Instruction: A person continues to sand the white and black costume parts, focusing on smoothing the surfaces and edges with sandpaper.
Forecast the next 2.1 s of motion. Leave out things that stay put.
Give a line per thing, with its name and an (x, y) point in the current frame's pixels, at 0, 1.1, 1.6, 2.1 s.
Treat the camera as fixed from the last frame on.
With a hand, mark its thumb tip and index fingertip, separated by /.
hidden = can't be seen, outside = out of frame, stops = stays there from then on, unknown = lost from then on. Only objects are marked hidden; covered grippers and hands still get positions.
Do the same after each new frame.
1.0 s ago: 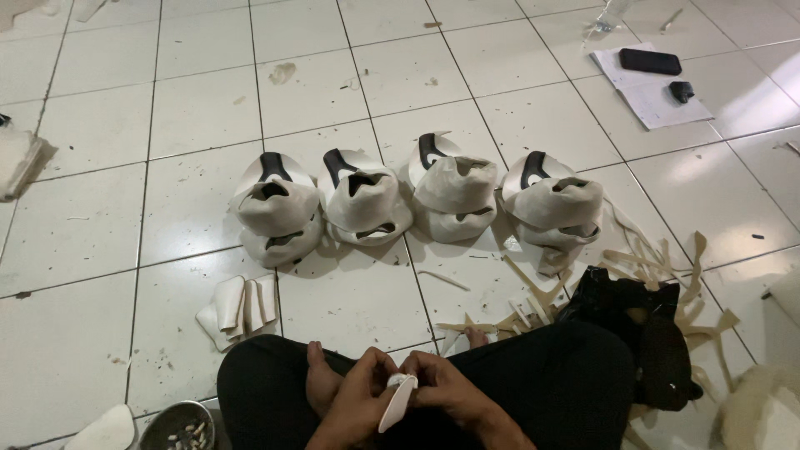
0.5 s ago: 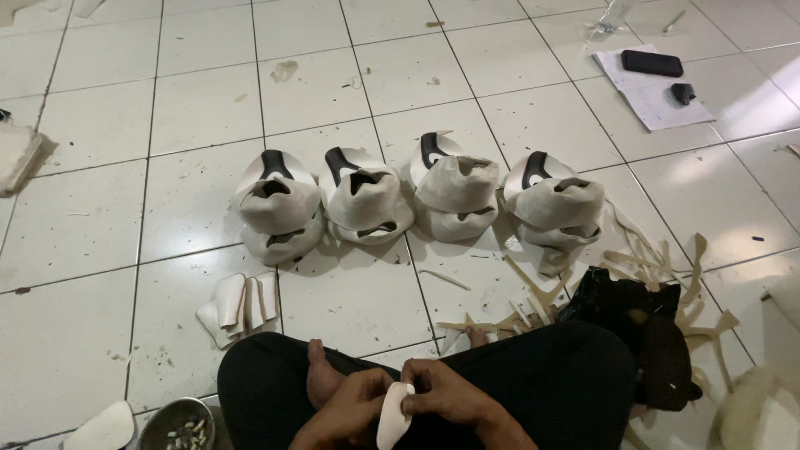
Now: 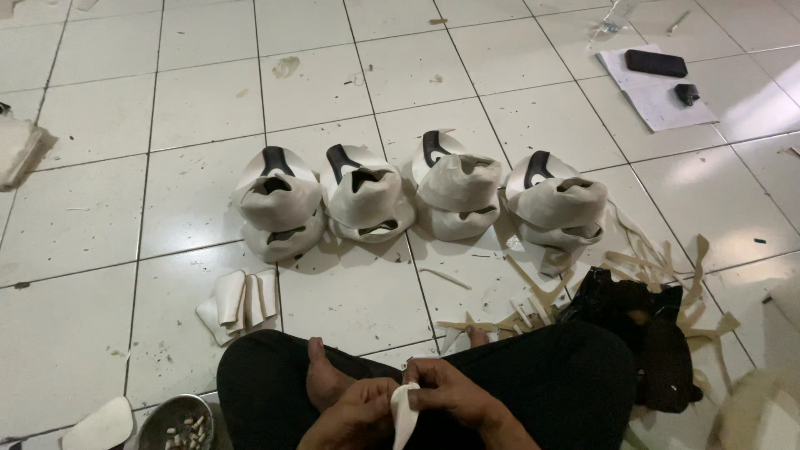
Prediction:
right hand: (406, 405)/(414, 397) (409, 414)/(397, 375) (410, 399)/(410, 377) (406, 410)/(405, 392)

